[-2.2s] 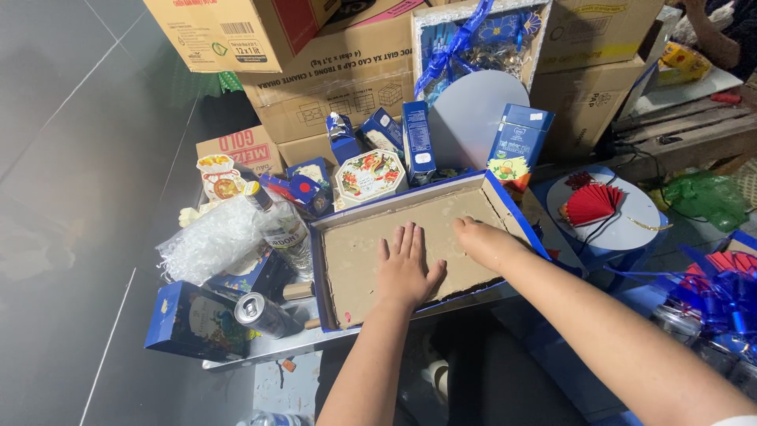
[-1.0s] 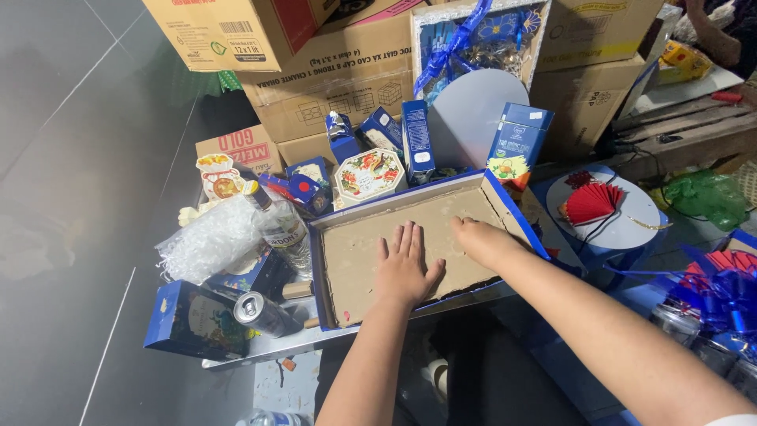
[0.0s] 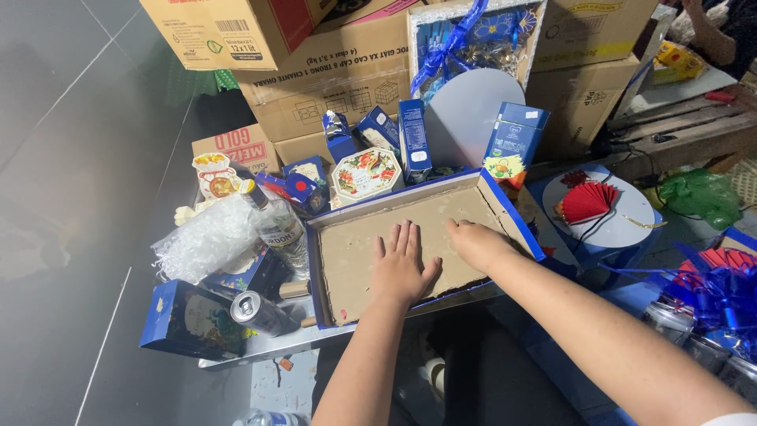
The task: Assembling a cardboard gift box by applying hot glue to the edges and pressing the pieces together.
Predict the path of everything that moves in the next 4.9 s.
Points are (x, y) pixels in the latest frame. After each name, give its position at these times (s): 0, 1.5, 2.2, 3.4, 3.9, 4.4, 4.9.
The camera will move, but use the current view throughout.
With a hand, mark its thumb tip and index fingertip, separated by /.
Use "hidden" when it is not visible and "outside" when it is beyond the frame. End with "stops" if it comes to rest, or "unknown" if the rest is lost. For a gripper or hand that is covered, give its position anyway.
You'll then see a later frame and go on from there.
left hand: (440, 259)/(415, 227) (440, 259)/(415, 226) (440, 258)/(416, 226) (439, 258)/(415, 226) (437, 258)/(415, 226) (430, 249)/(410, 229) (329, 306)/(331, 306)
right hand: (463, 234)/(458, 231) (459, 246)/(460, 253) (458, 244)/(455, 246) (458, 245)/(455, 244) (436, 250)/(423, 255) (512, 237)/(505, 199) (517, 235)/(509, 197)

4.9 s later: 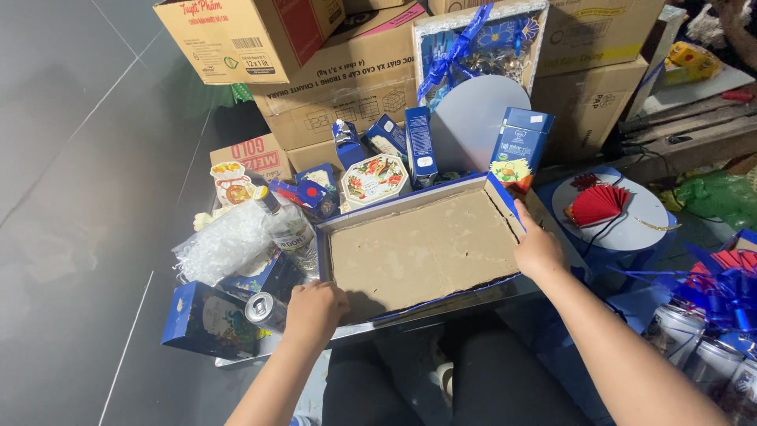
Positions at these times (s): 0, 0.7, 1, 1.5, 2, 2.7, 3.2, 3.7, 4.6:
right hand: (523, 237)/(515, 200) (524, 236)/(517, 201) (522, 235)/(516, 200) (523, 234)/(515, 201) (521, 236)/(515, 201) (523, 235)/(516, 202) (506, 231)/(513, 201) (496, 246)/(513, 199) (496, 246)/(513, 199)

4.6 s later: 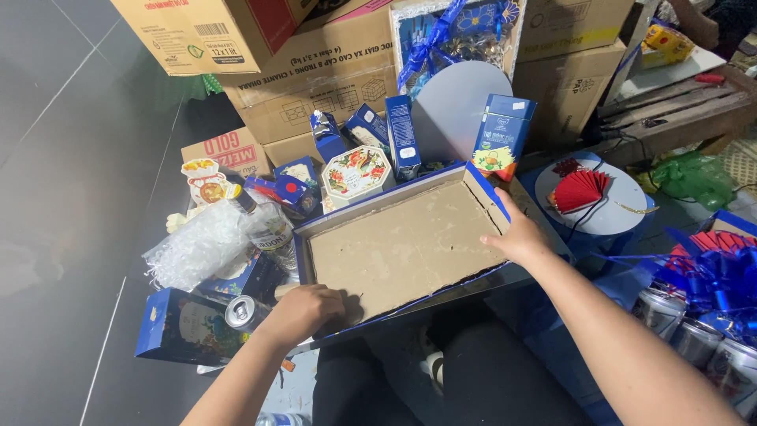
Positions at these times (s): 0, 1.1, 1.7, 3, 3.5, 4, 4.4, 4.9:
left hand: (339, 310)/(337, 318) (339, 318)/(339, 318) (338, 320)/(338, 321) (333, 319)/(338, 320) (337, 323)/(337, 324) (331, 318)/(330, 320) (315, 304)/(318, 295) (295, 405)/(297, 406)
right hand: (480, 238)/(496, 189) (480, 239)/(494, 189) (481, 239)/(494, 190) (480, 238)/(494, 190) (480, 239)/(493, 190) (482, 237)/(494, 191) (481, 237)/(494, 191) (502, 233)/(494, 190)

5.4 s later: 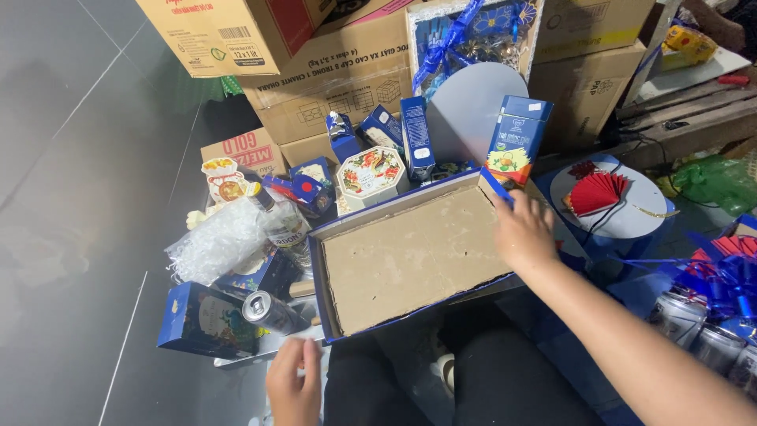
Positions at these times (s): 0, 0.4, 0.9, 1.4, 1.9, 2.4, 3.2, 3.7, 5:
blue hot glue gun: (572, 260) (572, 260) (572, 260) (572, 260) (572, 260) (564, 256) (506, 153) (422, 230) (414, 233)
left hand: (314, 338)/(325, 356) (414, 245)/(395, 224) (411, 246)/(397, 224) (412, 246)/(402, 223) (416, 242)/(401, 222) (415, 241)/(400, 222) (417, 241)/(400, 221) (418, 242)/(387, 224) (409, 246)/(388, 223)
right hand: (501, 226)/(495, 197) (415, 240)/(413, 218) (416, 239)/(411, 217) (416, 240)/(411, 218) (434, 228)/(430, 199) (544, 260)/(554, 242) (505, 179)/(506, 164) (442, 249)/(436, 231) (432, 251)/(429, 236)

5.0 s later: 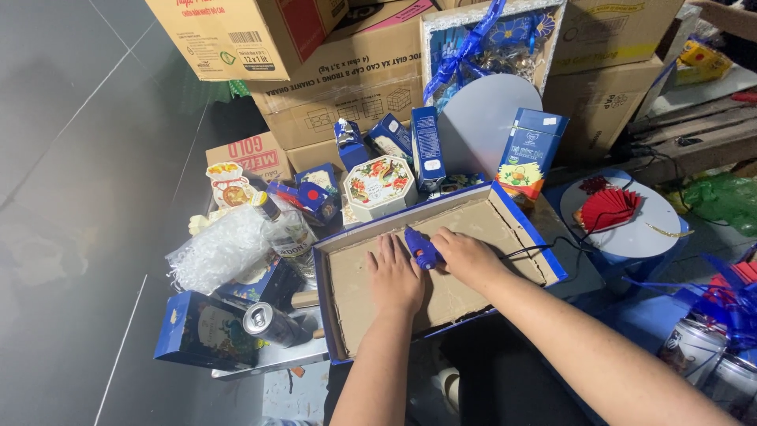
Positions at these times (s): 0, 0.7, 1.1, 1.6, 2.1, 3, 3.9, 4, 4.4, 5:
blue hot glue gun: (422, 247) (424, 245) (425, 243) (428, 240) (431, 237) (439, 209) (420, 204) stops
left hand: (417, 261)/(396, 236) (418, 260)/(395, 236) (418, 260)/(395, 236) (418, 260)/(395, 236) (418, 260)/(395, 236) (417, 261)/(407, 235) (422, 267)/(420, 248) (428, 269)/(423, 244) (439, 257)/(413, 234) (442, 256)/(412, 235)
right hand: (440, 266)/(438, 251) (441, 260)/(440, 245) (440, 257)/(441, 244) (441, 257)/(446, 242) (442, 255)/(450, 243) (433, 223)/(441, 212) (413, 223)/(418, 213) stops

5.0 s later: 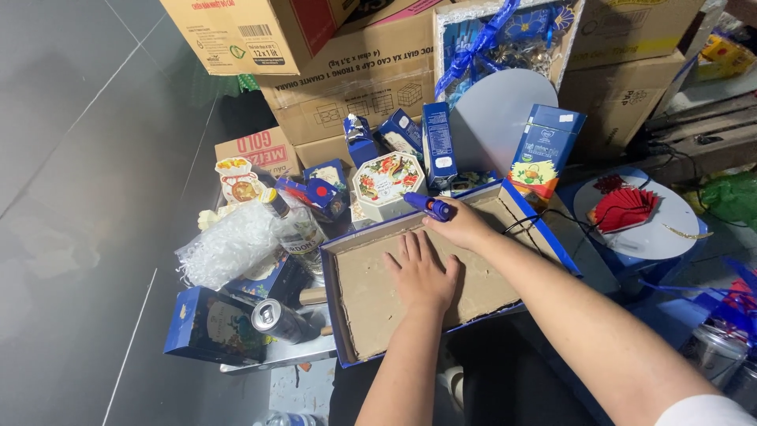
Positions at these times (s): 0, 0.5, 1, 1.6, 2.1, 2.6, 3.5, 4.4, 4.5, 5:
blue hot glue gun: (429, 207) (433, 210) (439, 209) (436, 212) (436, 212) (445, 207) (445, 225) stops
left hand: (453, 256)/(422, 233) (452, 255)/(420, 233) (454, 256)/(419, 232) (414, 250)/(410, 235) (409, 229)/(400, 213) stops
right hand: (424, 226)/(425, 206) (426, 227)/(428, 205) (431, 221)/(436, 207) (433, 224)/(438, 218) (436, 225)/(439, 216) (441, 217)/(443, 206) (451, 239)/(457, 243) stops

